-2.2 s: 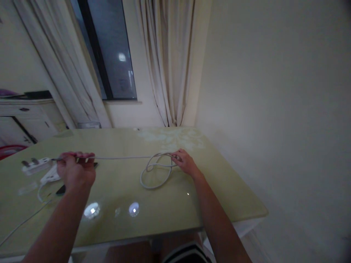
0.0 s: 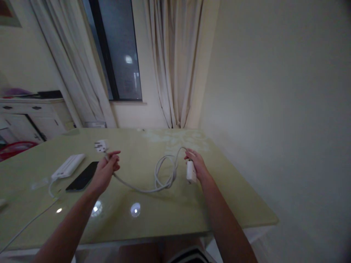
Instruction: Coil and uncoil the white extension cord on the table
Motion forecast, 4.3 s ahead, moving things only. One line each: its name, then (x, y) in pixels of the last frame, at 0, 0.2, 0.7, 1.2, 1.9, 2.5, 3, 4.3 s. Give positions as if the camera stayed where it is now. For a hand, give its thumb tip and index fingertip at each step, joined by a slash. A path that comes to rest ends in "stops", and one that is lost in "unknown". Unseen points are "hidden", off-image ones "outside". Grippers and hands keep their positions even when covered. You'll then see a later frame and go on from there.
white extension cord: (165, 177) (172, 180) (173, 187) (175, 187) (177, 185) (176, 189) (168, 171) (150, 164)
right hand: (185, 152)/(186, 152) (182, 153)/(184, 153) (179, 155)/(179, 157) (190, 152)/(187, 155) (176, 158)/(172, 164) (171, 163)/(170, 165) (194, 150)/(192, 152) (172, 178)/(167, 167)

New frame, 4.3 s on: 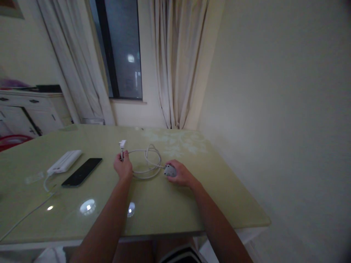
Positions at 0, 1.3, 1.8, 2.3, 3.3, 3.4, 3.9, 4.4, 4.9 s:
white extension cord: (148, 163) (166, 170) (170, 173) (170, 175) (161, 168) (157, 169) (144, 173) (144, 174) (147, 174)
left hand: (125, 151)/(126, 155) (159, 165)/(163, 166) (171, 172)/(166, 175) (163, 176)/(170, 170) (159, 158)/(152, 166) (157, 157)/(150, 165) (135, 154)/(128, 158) unknown
right hand: (169, 178)/(165, 166) (175, 163)/(177, 153) (180, 160)/(178, 153) (177, 161)/(177, 154) (169, 164)/(170, 156) (166, 167)/(167, 158) (147, 179)/(149, 163) (145, 182)/(147, 166) (152, 177)/(158, 167)

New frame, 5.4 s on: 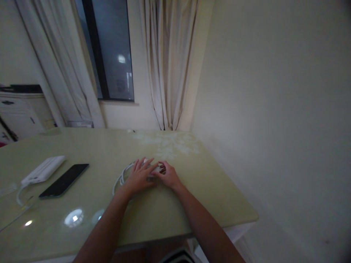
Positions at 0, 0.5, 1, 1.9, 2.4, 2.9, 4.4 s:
white extension cord: (136, 174) (116, 156) (117, 157) (117, 157) (118, 156) (158, 167) (154, 168)
left hand: (154, 183)/(158, 164) (129, 168)/(134, 155) (153, 172)/(151, 176) (149, 168)/(147, 168) (128, 163)/(116, 162) unknown
right hand: (151, 174)/(157, 163) (155, 172)/(156, 165) (159, 171)/(157, 168) (159, 173)/(162, 176) (154, 178)/(160, 165) (167, 161)/(169, 155) (164, 165)/(163, 164)

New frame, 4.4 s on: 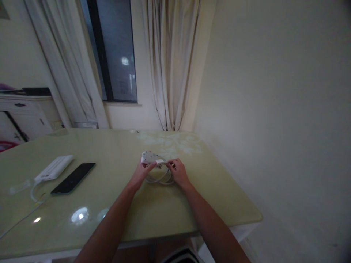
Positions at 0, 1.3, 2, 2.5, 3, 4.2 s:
white extension cord: (157, 167) (161, 169) (165, 167) (163, 166) (168, 164) (161, 167)
left hand: (156, 161)/(154, 155) (161, 168)/(158, 154) (159, 170)/(159, 163) (164, 178)/(165, 174) (158, 165)/(157, 166) (168, 177)/(163, 179)
right hand: (167, 164)/(166, 163) (169, 162)/(166, 163) (188, 152)/(181, 157) (184, 153)/(179, 159) (183, 153)/(188, 152) (178, 154)/(171, 163)

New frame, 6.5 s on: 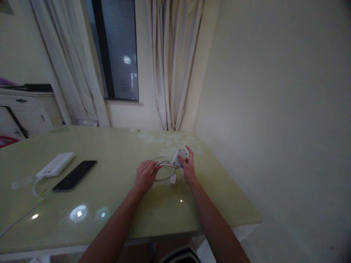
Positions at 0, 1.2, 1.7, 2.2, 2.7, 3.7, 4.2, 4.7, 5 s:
white extension cord: (166, 167) (159, 169) (165, 159) (159, 157) (151, 160) (150, 162) (152, 161) (161, 164) (156, 165)
left hand: (161, 167)/(159, 167) (155, 162)/(151, 162) (168, 177)/(161, 177) (134, 158)/(135, 166) (124, 154)/(130, 154) (126, 155)/(128, 153) (145, 160)/(146, 161) (149, 165)/(152, 167) (141, 167)/(144, 159)
right hand: (178, 156)/(182, 149) (161, 169)/(164, 164) (180, 155)/(181, 160) (183, 156)/(184, 155) (172, 163)/(173, 158) (136, 171)/(135, 166) (154, 155)/(150, 159) (174, 147)/(163, 152) (165, 152)/(157, 155)

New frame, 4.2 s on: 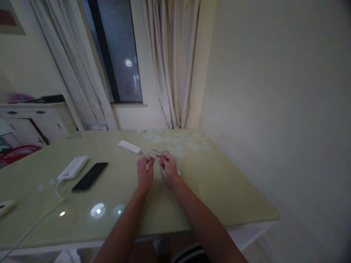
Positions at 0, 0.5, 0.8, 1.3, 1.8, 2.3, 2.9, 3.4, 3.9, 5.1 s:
white extension cord: (159, 159) (168, 162) (164, 163) (168, 162) (165, 162) (164, 164) (162, 168) (160, 169) (161, 168) (162, 161)
left hand: (153, 159)/(153, 160) (156, 163)/(159, 165) (149, 166)/(151, 158) (166, 172)/(166, 169) (158, 161)/(156, 164) (153, 161)/(150, 159) (152, 159)/(147, 156) (150, 158)/(145, 155) (146, 157)/(143, 154) (166, 176)/(171, 174)
right hand: (160, 154)/(157, 157) (180, 145)/(169, 150) (171, 150)/(164, 154) (176, 149)/(177, 148) (173, 151)/(175, 147) (156, 168)/(151, 162) (157, 167)/(155, 160) (169, 154)/(170, 155) (176, 153)/(179, 151) (201, 148)/(204, 152)

